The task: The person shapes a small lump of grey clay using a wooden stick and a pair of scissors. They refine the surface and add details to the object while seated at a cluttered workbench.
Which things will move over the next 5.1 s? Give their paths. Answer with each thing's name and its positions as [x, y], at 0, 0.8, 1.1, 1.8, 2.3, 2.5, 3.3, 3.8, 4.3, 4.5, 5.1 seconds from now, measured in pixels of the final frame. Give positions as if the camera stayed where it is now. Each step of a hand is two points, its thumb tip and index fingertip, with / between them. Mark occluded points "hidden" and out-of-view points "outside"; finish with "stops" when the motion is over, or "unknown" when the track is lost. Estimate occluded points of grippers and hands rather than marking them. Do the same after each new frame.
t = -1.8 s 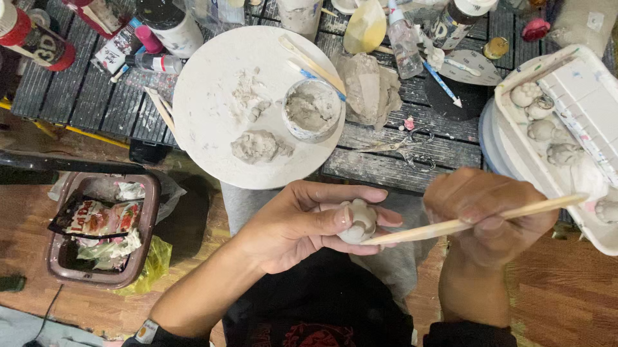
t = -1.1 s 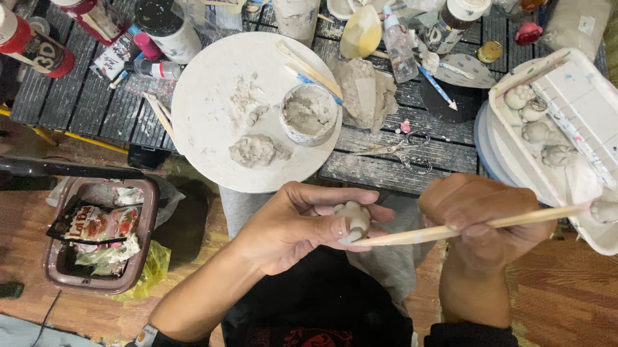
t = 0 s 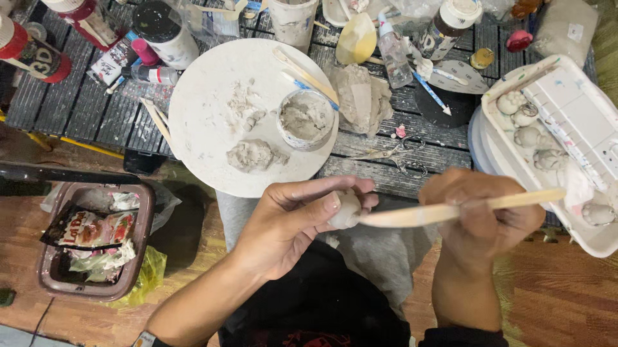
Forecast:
small grey clay figure: [344, 209] [344, 209] [343, 210] [342, 212] [342, 211] [342, 208] [330, 190] [333, 196] [322, 174] [320, 175] [325, 185]
wooden sculpting knife: [462, 208] [450, 214] [452, 207] [448, 198] [444, 200] [450, 205] [421, 242] [421, 243] [409, 223] [398, 224] [404, 232]
left hand: [334, 199]/[355, 181] [331, 195]/[354, 184] [328, 189]/[355, 184] [328, 188]/[358, 188] [332, 192]/[356, 186] [328, 189]/[353, 187] [317, 190]/[317, 153] [315, 192]/[326, 165] [311, 175]/[314, 154] [311, 179]/[309, 161] [303, 175]/[326, 164]
right hand: [473, 201]/[457, 200] [464, 208]/[445, 205] [470, 197]/[449, 198] [466, 188]/[442, 190] [457, 187]/[436, 186] [463, 192]/[447, 194] [431, 247]/[434, 239] [430, 247]/[434, 234] [414, 225]/[416, 218] [403, 226]/[409, 217] [407, 230]/[409, 220]

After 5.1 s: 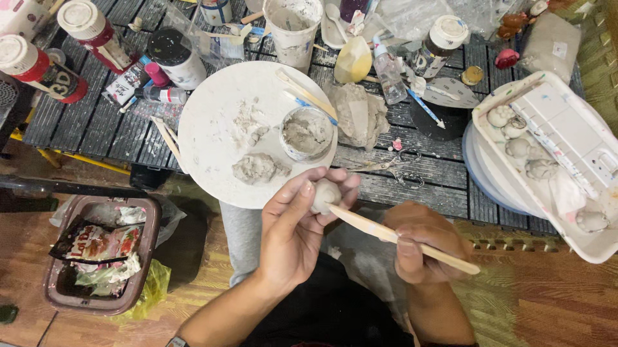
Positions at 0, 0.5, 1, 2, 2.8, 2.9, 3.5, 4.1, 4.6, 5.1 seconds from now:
small grey clay figure: [325, 196] [335, 218] [342, 237] [338, 225] [340, 220] [339, 218] [335, 236] [343, 245] [350, 246] [351, 239]
wooden sculpting knife: [403, 240] [419, 241] [424, 246] [435, 251] [435, 254] [440, 250] [465, 228] [458, 238] [436, 230] [449, 226]
left hand: [305, 186]/[326, 176] [323, 191]/[357, 198] [337, 209]/[366, 223] [330, 202]/[354, 210] [330, 199]/[351, 204] [329, 200]/[352, 201] [323, 212]/[367, 220] [340, 216]/[376, 233] [348, 231]/[377, 229] [347, 227]/[374, 219]
right hand: [405, 239]/[407, 229] [416, 234]/[419, 230] [424, 238]/[426, 233] [433, 245]/[435, 236] [428, 247]/[432, 239] [436, 242]/[436, 237] [483, 224]/[473, 222] [474, 239]/[455, 230] [441, 221]/[428, 223] [451, 211]/[438, 215]

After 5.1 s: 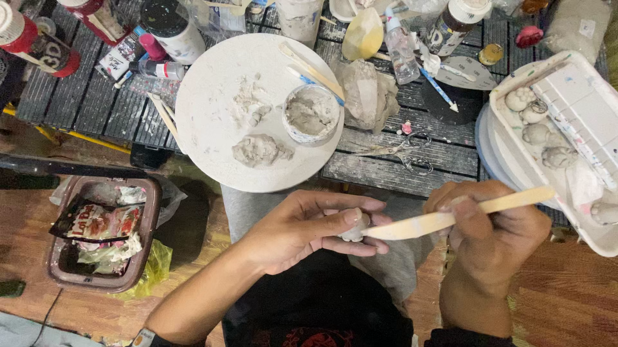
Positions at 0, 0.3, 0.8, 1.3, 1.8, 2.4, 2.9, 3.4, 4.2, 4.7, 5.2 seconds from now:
small grey clay figure: [354, 226] [353, 221] [352, 244] [353, 250] [348, 268] [350, 271] [340, 216] [335, 213] [321, 212] [324, 208] [327, 216]
wooden sculpting knife: [458, 215] [443, 225] [462, 231] [465, 229] [459, 238] [448, 224] [453, 205] [437, 214] [419, 235] [423, 227] [437, 211]
left hand: [351, 214]/[379, 206] [351, 210]/[377, 202] [351, 219]/[387, 230] [352, 222]/[387, 238] [349, 241]/[380, 267] [353, 247]/[384, 269] [325, 194]/[362, 191] [339, 230]/[358, 195] [331, 237]/[338, 179] [334, 233]/[338, 178] [314, 203]/[351, 194]
right hand: [462, 199]/[447, 204] [442, 215]/[435, 216] [483, 222]/[459, 218] [479, 231]/[455, 221] [481, 245]/[447, 232] [475, 229]/[441, 222] [482, 201]/[456, 199] [462, 216]/[443, 210] [436, 241]/[427, 232] [442, 243]/[432, 224] [453, 221]/[447, 212]

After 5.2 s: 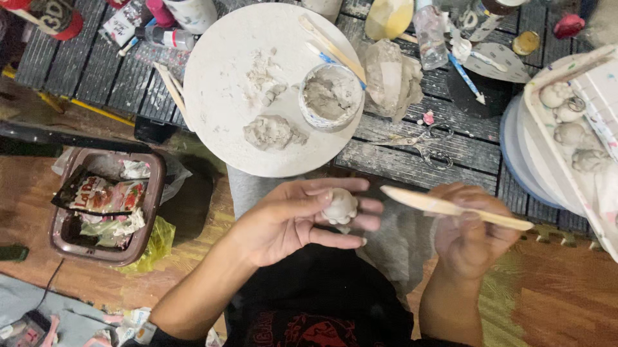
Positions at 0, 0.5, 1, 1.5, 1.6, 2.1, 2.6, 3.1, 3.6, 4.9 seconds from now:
small grey clay figure: [338, 206] [340, 204] [340, 209] [336, 200] [323, 192] [239, 136] [274, 145] [288, 160] [302, 176] [298, 180]
wooden sculpting knife: [456, 209] [447, 165] [450, 150] [436, 125] [433, 125] [385, 92] [353, 60] [321, 47] [321, 47] [344, 55]
left hand: [326, 192]/[364, 185] [325, 178]/[365, 201] [329, 189]/[367, 198] [326, 193]/[354, 182] [316, 189]/[343, 174] [217, 124]/[251, 115] [252, 129]/[285, 126] [279, 169]/[299, 133] [294, 187]/[315, 156] [295, 195]/[305, 160]
right hand: [468, 220]/[463, 210] [456, 183]/[457, 160] [449, 173]/[452, 154] [422, 147]/[432, 128] [419, 148]/[428, 128] [390, 118]/[390, 94] [383, 90]/[358, 59] [348, 161]/[358, 137] [304, 192]/[313, 148] [381, 95]/[382, 79]

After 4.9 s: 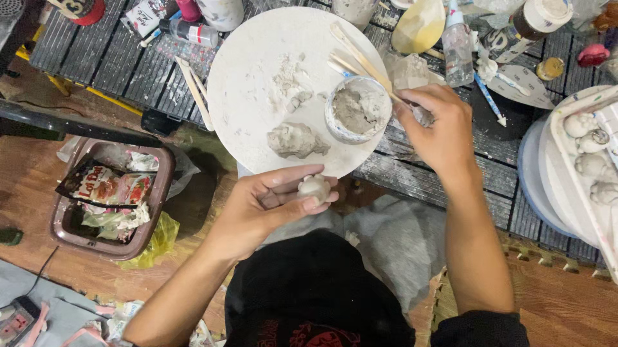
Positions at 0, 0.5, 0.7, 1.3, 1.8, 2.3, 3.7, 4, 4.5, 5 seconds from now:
small grey clay figure: [314, 189] [317, 184] [314, 191] [344, 214] [340, 221] [338, 220] [359, 211] [375, 216] [407, 236] [387, 267]
wooden sculpting knife: [369, 66] [391, 47] [390, 41] [383, 67] stops
clay-stained metal scissors: [415, 154] [415, 154] [415, 154] [415, 154] [415, 154] [415, 154] [422, 161] [437, 171] [426, 197] [435, 227]
blue-handled paintbrush: [351, 78] [364, 94] [369, 100] [385, 120] [384, 117] [382, 118] [394, 122] stops
left hand: [311, 204]/[321, 169] [313, 196]/[322, 162] [313, 203]/[321, 169] [341, 222]/[352, 194] [338, 228]/[349, 201] [335, 228]/[347, 203] [358, 218]/[369, 195] [373, 226]/[384, 201] [407, 245]/[424, 224] [383, 279]/[404, 262]
right hand: [401, 108]/[404, 92] [416, 34]/[420, 33] [400, 27]/[404, 29] [392, 137]/[400, 115] [404, 125]/[402, 105] [404, 127]/[399, 116] [423, 182]/[435, 166] [447, 187]/[457, 179] [458, 205]/[452, 199] [476, 218]/[473, 206]

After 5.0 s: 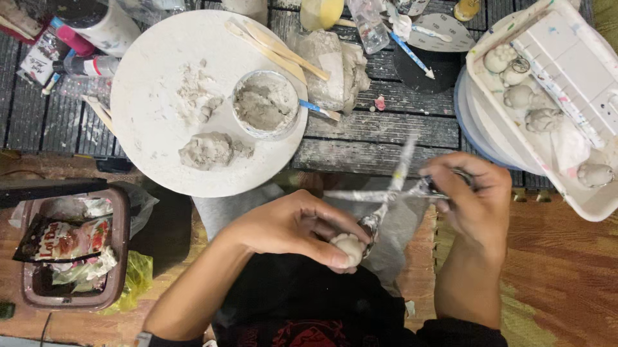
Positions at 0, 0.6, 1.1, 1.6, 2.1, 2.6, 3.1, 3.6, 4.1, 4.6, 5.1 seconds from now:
small grey clay figure: [347, 250] [335, 251] [323, 284] [316, 203] [323, 221] [324, 222] [322, 219] [323, 234] stops
clay-stained metal scissors: [391, 197] [379, 196] [387, 240] [481, 296] [437, 316] [466, 281] [459, 261] [432, 283] [417, 291] stops
left hand: [342, 263]/[365, 240] [329, 267]/[351, 243] [310, 296]/[345, 277] [314, 224]/[324, 176] [323, 254]/[328, 184] [325, 253]/[332, 183] [324, 244]/[333, 186] [326, 258]/[338, 215] [327, 261]/[338, 220] stops
right hand: [430, 176]/[426, 165] [353, 212]/[352, 174] [402, 238]/[369, 237] [474, 284]/[474, 277] [420, 307]/[429, 294] [461, 282]/[485, 238] [427, 259]/[412, 218] [368, 266]/[396, 257] [354, 271]/[383, 256] stops

